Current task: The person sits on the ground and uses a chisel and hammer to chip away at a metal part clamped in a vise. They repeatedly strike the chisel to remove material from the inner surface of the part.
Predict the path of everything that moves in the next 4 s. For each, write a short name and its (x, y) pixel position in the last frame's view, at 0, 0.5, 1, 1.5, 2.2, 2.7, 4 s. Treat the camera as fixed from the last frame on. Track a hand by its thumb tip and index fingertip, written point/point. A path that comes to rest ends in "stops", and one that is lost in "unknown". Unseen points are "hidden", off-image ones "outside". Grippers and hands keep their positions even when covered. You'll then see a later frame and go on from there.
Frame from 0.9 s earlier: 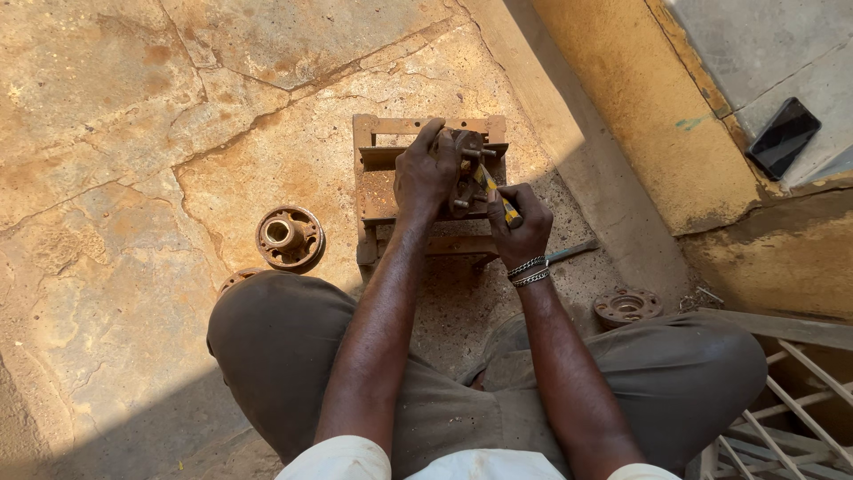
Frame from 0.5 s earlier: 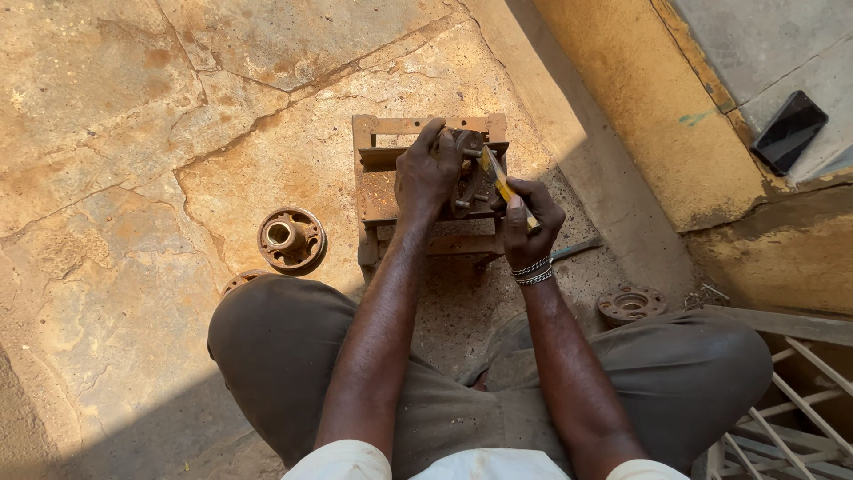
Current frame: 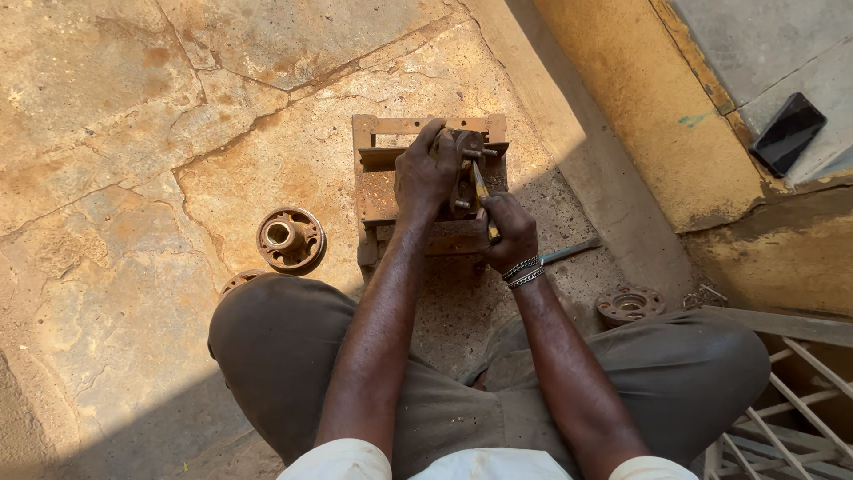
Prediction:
yellow-handled brush: (484, 200) (499, 198) (482, 202) (505, 191) (501, 204) (492, 196) (488, 193)
left hand: (447, 135)/(439, 121) (442, 135)/(434, 121) (438, 136)/(432, 122) (439, 135)/(418, 124) (454, 168)/(435, 145) (457, 144)/(436, 143) (429, 142)/(429, 155)
right hand: (491, 203)/(487, 194) (487, 207)/(485, 198) (484, 207)/(481, 196) (519, 196)/(511, 192) (502, 198)/(499, 202) (489, 168)/(497, 189) (469, 184)/(480, 188)

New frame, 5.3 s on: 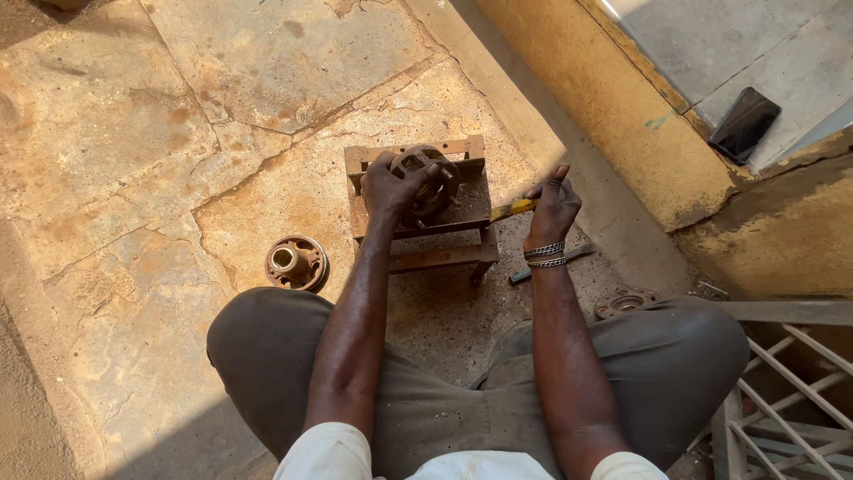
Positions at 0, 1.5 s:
rusty round metal hub with studs: (424, 183) (444, 209)
yellow-handled brush: (517, 207) (494, 255)
left hand: (435, 165)/(410, 164) (445, 215)/(441, 167)
right hand: (558, 161)/(532, 184) (500, 175)/(487, 173)

